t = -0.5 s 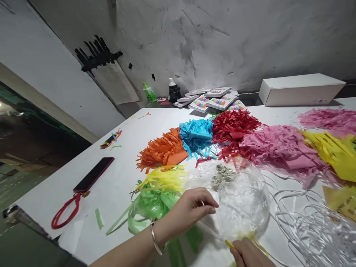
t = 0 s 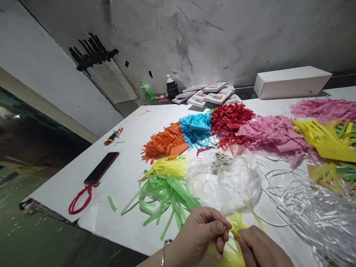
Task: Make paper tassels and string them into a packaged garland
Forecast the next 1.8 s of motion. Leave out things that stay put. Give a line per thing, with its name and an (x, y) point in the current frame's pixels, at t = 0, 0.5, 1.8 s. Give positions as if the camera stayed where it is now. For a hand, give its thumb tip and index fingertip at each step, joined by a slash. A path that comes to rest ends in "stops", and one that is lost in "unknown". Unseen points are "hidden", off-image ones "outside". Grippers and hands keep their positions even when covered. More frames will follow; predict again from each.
yellow paper tassel: (233, 248) outside outside
left hand: (228, 226)/(229, 231) (234, 245)/(233, 241) (244, 251)/(235, 251)

